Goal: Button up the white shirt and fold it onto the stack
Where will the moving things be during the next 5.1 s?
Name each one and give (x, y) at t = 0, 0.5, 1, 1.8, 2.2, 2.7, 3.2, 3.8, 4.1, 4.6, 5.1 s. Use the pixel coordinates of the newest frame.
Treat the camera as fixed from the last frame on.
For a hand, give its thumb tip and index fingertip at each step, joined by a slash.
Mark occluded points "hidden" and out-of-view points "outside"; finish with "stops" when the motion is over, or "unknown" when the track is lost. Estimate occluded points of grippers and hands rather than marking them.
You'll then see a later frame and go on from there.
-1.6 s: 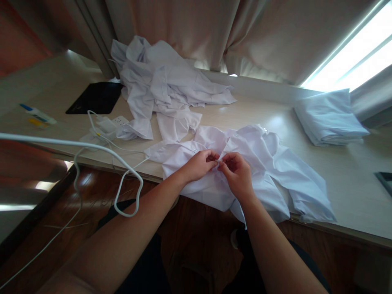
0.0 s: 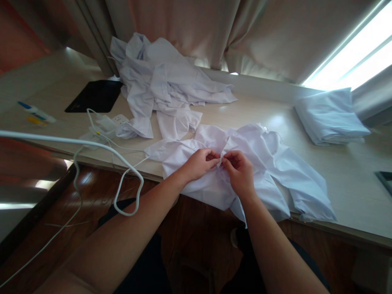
left hand: (222, 161)/(221, 160) (222, 158)/(220, 159) (223, 155)/(220, 156) (227, 154)/(226, 156) (226, 155)/(226, 157) stops

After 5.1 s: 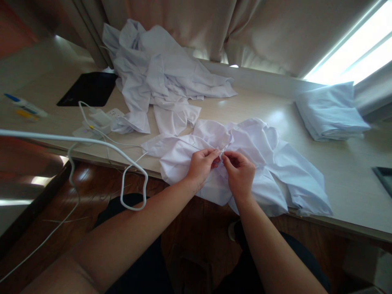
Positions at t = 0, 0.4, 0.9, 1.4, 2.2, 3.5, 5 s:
right hand: (225, 157)/(224, 154) (225, 157)/(224, 154) (224, 157)/(223, 154) (221, 156)/(220, 154) (222, 153)/(221, 155) (221, 155)/(219, 159) (220, 156)/(218, 162)

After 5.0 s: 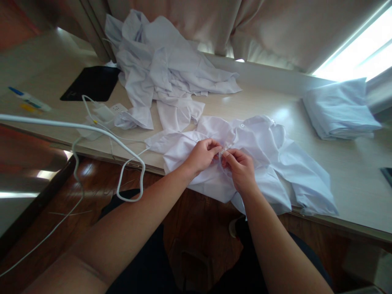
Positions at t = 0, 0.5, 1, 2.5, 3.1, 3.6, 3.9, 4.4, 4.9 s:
white button-up shirt: (235, 153) (235, 152) (237, 154) (246, 158) (245, 159) (247, 160) (250, 160) (250, 161) (245, 160)
left hand: (224, 149)/(222, 150) (225, 150)/(226, 148) (221, 149)/(226, 150) (226, 141)/(219, 146) (219, 137)/(213, 143) (208, 138)/(213, 128) (213, 141)/(211, 139) (224, 152)/(219, 151) (225, 147)/(220, 148)
right hand: (225, 153)/(223, 159) (228, 150)/(226, 154) (228, 151)/(227, 152) (224, 154)/(228, 146) (225, 154)/(224, 154) (244, 148)/(245, 152) (271, 144)/(269, 147) (289, 145)/(286, 148) (252, 158)/(250, 158)

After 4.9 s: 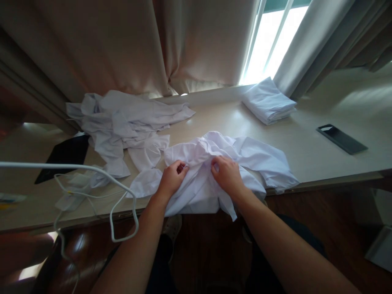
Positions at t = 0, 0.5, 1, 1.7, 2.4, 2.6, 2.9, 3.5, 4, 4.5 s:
left hand: (189, 168)/(187, 169) (188, 167)/(186, 167) (187, 165)/(184, 167) (178, 159)/(174, 162) (188, 163)/(185, 165) (192, 166)/(188, 168) (194, 167)/(189, 168) (194, 169)/(194, 170) stops
right hand: (212, 167)/(211, 167) (209, 168)/(205, 166) (217, 169)/(215, 169) (208, 192)/(210, 191) (202, 185)/(205, 185) (202, 184)/(205, 185) (201, 175)/(202, 178) (198, 170)/(198, 171) stops

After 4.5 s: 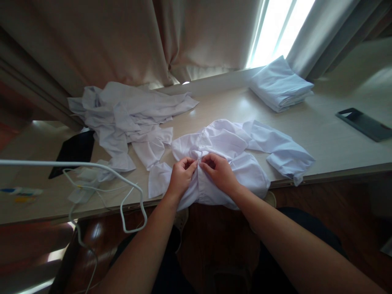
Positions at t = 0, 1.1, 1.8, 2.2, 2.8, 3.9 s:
right hand: (202, 164)/(203, 165) (203, 164)/(200, 163) (204, 164)/(200, 163) (202, 165)/(199, 164) (202, 166)/(200, 166) (199, 165)/(194, 164)

